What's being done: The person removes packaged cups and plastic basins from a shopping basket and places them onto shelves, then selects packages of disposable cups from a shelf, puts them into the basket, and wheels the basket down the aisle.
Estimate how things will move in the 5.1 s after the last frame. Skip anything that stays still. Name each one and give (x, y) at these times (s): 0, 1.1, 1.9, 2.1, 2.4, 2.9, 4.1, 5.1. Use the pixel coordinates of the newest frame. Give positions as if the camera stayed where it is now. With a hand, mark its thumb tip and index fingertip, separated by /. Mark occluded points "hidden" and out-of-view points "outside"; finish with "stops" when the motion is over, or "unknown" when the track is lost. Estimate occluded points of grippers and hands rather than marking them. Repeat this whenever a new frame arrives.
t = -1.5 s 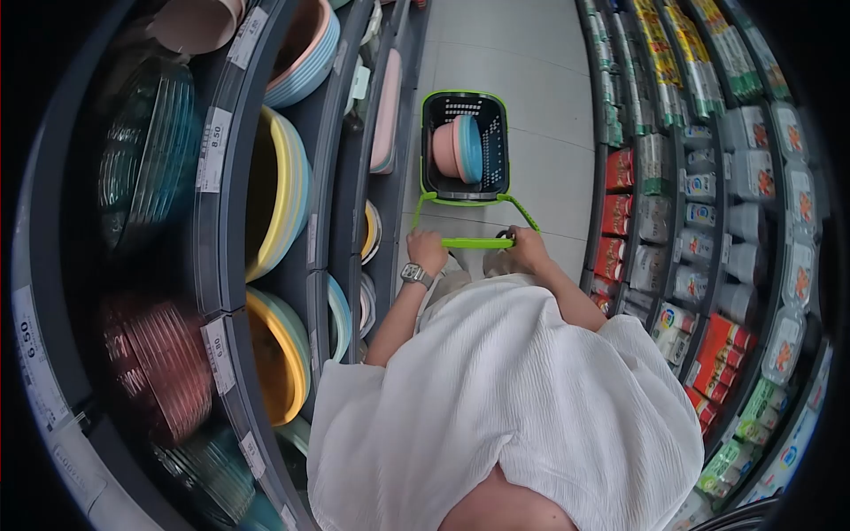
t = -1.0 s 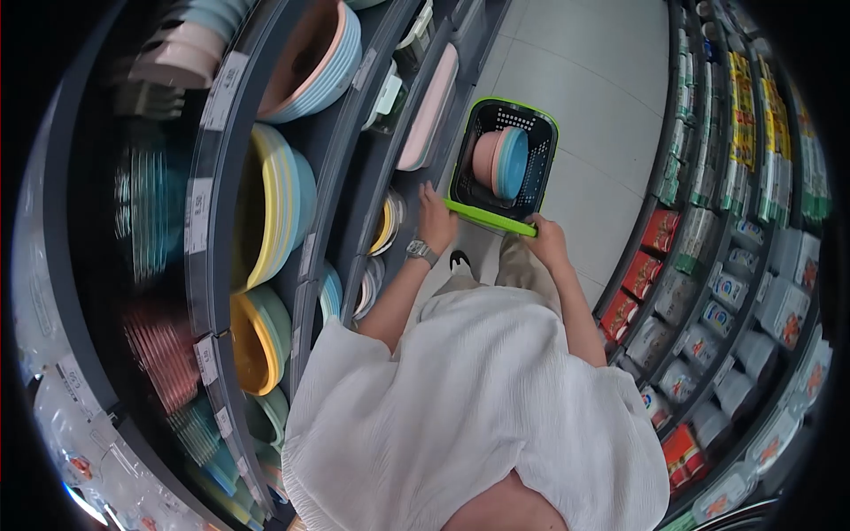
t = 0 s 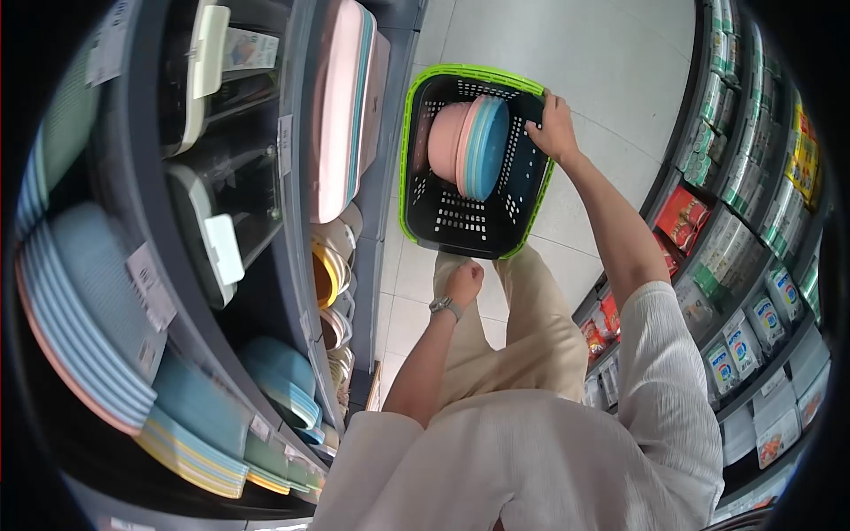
black shopping basket with green rim and handle: (475, 162) (457, 253) stops
stack of blue and pink plastic basins: (469, 146) (481, 146) (495, 230) (514, 287) (531, 485) outside outside outside
left hand: (481, 268)/(478, 269) (491, 125)/(482, 97) (460, 290)/(445, 217) (443, 406)/(398, 372) outside/(368, 526) outside unknown
right hand: (531, 118)/(548, 88) (474, 186)/(468, 189) (520, 288)/(514, 272) (582, 333)/(582, 304) (658, 484)/(694, 445) outside outside outside

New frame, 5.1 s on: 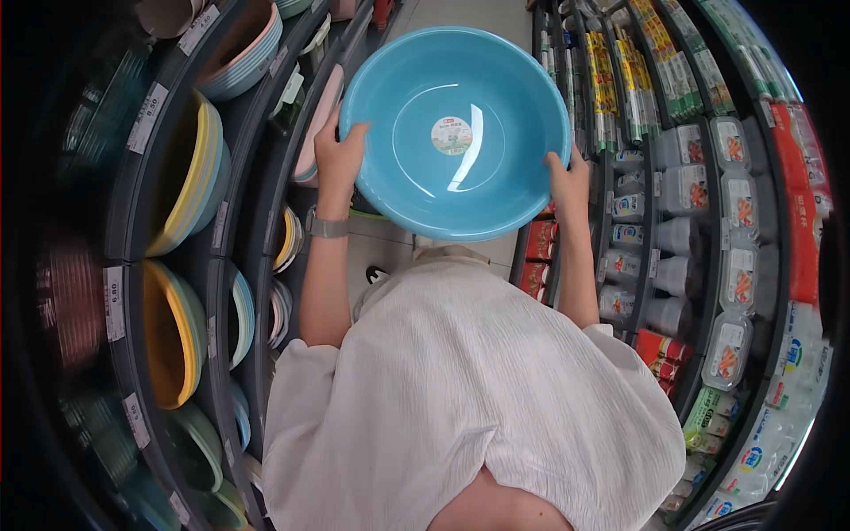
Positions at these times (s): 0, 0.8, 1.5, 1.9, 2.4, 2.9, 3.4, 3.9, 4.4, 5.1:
stack of blue and pink plastic basins: (456, 133) (436, 121) (420, 185) (396, 212) (347, 165) (341, 176) (301, 190) (266, 192) (264, 195) (256, 190)
left hand: (366, 122)/(357, 101) (295, 147)/(264, 119) (328, 193)/(312, 170) (345, 257)/(336, 243) (305, 224)/(300, 221) (336, 228)/(333, 228) (315, 236)/(311, 238) (257, 225)/(253, 232) (231, 231)/(229, 232) (301, 250)/(307, 256)
right hand: (550, 156)/(554, 140) (575, 161)/(582, 143) (514, 190)/(511, 180) (459, 191)/(466, 176) (419, 139)/(422, 127) (397, 134)/(402, 131) (344, 149)/(351, 140) (272, 136)/(274, 133) (261, 130)/(254, 134) (383, 156)/(386, 163)

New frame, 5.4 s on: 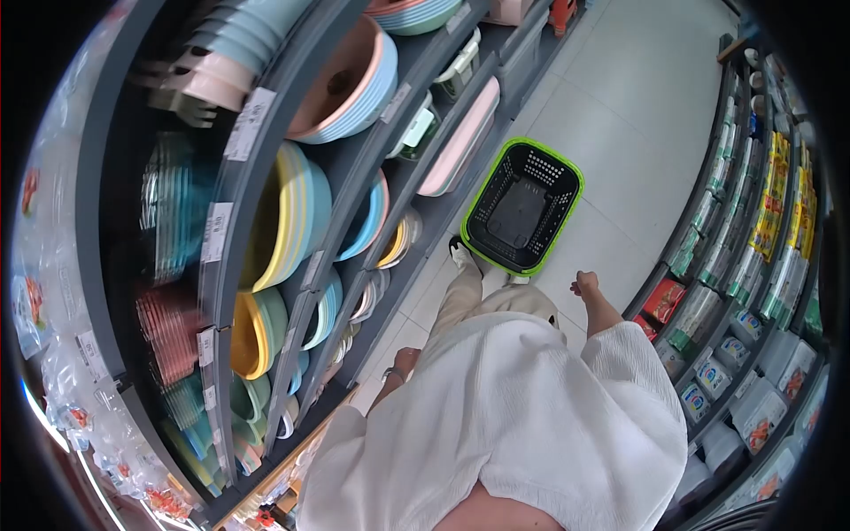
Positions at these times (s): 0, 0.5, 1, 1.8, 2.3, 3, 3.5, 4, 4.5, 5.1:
black shopping basket with green rim and handle: (522, 207) (522, 207) (533, 193) (530, 196) (497, 257) (473, 293) (469, 318) (495, 325) (530, 313) (557, 308)
left hand: (422, 352)/(416, 354) (414, 387)/(411, 388) (408, 417)/(409, 415) (432, 396)/(432, 392) (427, 350)/(426, 348) (426, 336)/(424, 315) (437, 362)/(434, 353) (444, 369)/(441, 362) (462, 368)/(457, 359) (477, 368)/(467, 357)
right hand: (577, 271)/(575, 276) (563, 252)/(564, 257) (555, 225)/(564, 228) (561, 236)/(565, 241) (523, 271)/(536, 275) (470, 348)/(482, 342) (474, 384)/(482, 377) (490, 370)/(492, 364) (500, 381)/(508, 372) (521, 386)/(530, 381)

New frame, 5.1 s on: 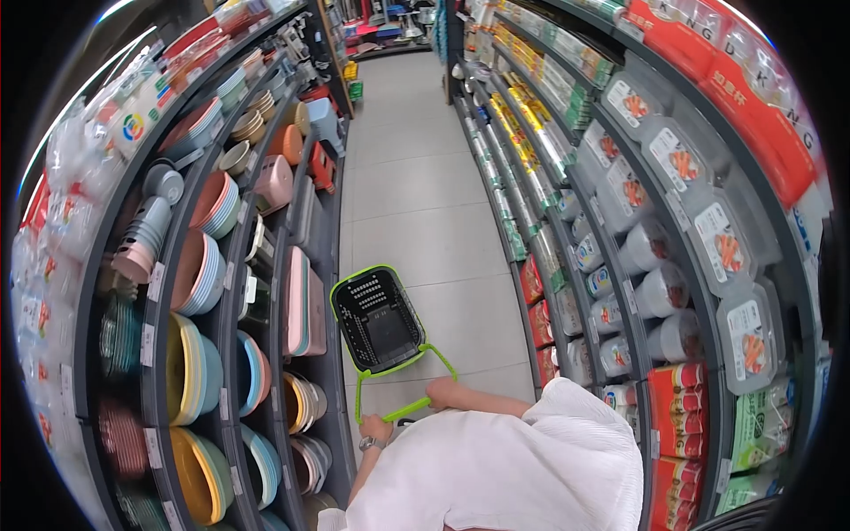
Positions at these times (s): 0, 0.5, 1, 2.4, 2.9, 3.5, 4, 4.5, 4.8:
black shopping basket with green rim and handle: (379, 320) (383, 336) (401, 361) (478, 466) (473, 486) (471, 506) (502, 516) (526, 525) outside
left hand: (389, 421)/(377, 421) (398, 448)/(390, 448) (384, 485)/(375, 479) outside outside outside outside outside outside
right hand: (432, 405)/(436, 398) (444, 431)/(446, 426) (429, 485)/(433, 481) outside outside outside outside outside outside

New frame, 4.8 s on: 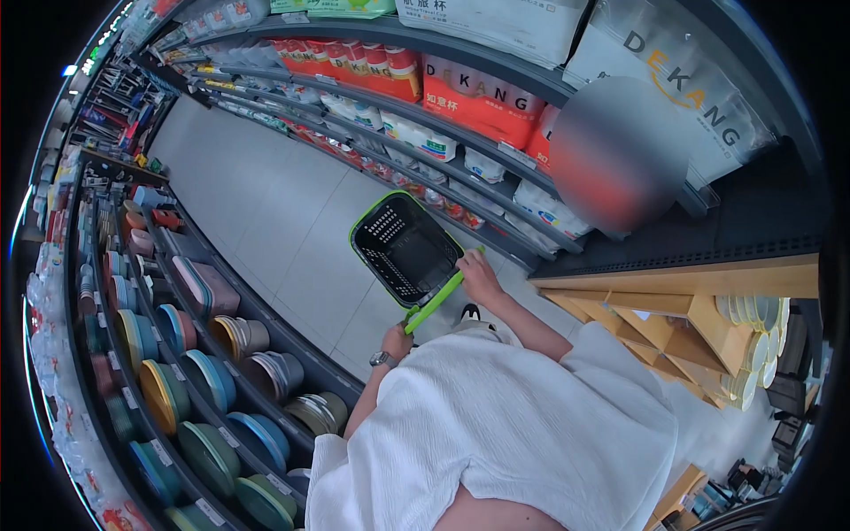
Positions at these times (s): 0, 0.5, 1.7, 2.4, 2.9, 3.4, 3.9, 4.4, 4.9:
black shopping basket with green rim and handle: (406, 250) (418, 264) (406, 247) stops
white DEKANG package of disposable cups: (677, 93) (677, 93) (677, 93) (677, 93) (677, 93) (677, 93) (677, 93) (675, 90) (682, 122)
left hand: (411, 334)/(410, 331) (406, 329)/(408, 321) (349, 243)/(352, 245) (349, 240)/(343, 243) (342, 280)/(346, 282) (346, 266)/(346, 269) (440, 94)/(444, 78) (637, 66)/outside (616, 77)/(614, 22)
right hand: (466, 276)/(461, 267) (466, 267)/(459, 252) (491, 361)/(491, 362) (455, 390)/(463, 395) (471, 342)/(478, 350) (448, 221)/(454, 219) (684, 160)/(702, 167) (765, 164)/(753, 148) (756, 209)/(755, 190)

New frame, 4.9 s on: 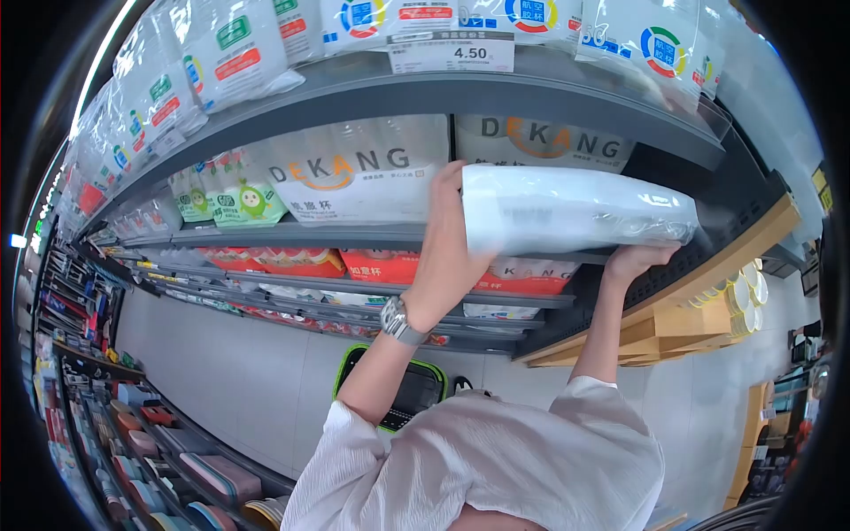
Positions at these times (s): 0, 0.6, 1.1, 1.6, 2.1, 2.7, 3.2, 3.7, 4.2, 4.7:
white DEKANG package of disposable cups: (574, 212) (537, 314) (332, 407) (388, 442) (406, 429) (402, 409) (403, 399) (402, 385) stops
left hand: (500, 229)/(479, 176) (389, 382)/(336, 345) (278, 448)/(290, 444) (340, 470)/(349, 469) (359, 434)/(363, 447) (356, 408)/(352, 416) (361, 391)/(355, 390) (378, 412)/(372, 406) (363, 439)/(362, 437) (343, 379)/(343, 374)
right hand: (670, 233)/(663, 210) (596, 301)/(598, 274) (331, 413)/(344, 385) (379, 436)/(396, 424) (403, 407)/(419, 401) (400, 393)/(416, 393) (394, 389)/(409, 394) (387, 417)/(390, 420) (402, 406)/(403, 410) (420, 354)/(419, 351)

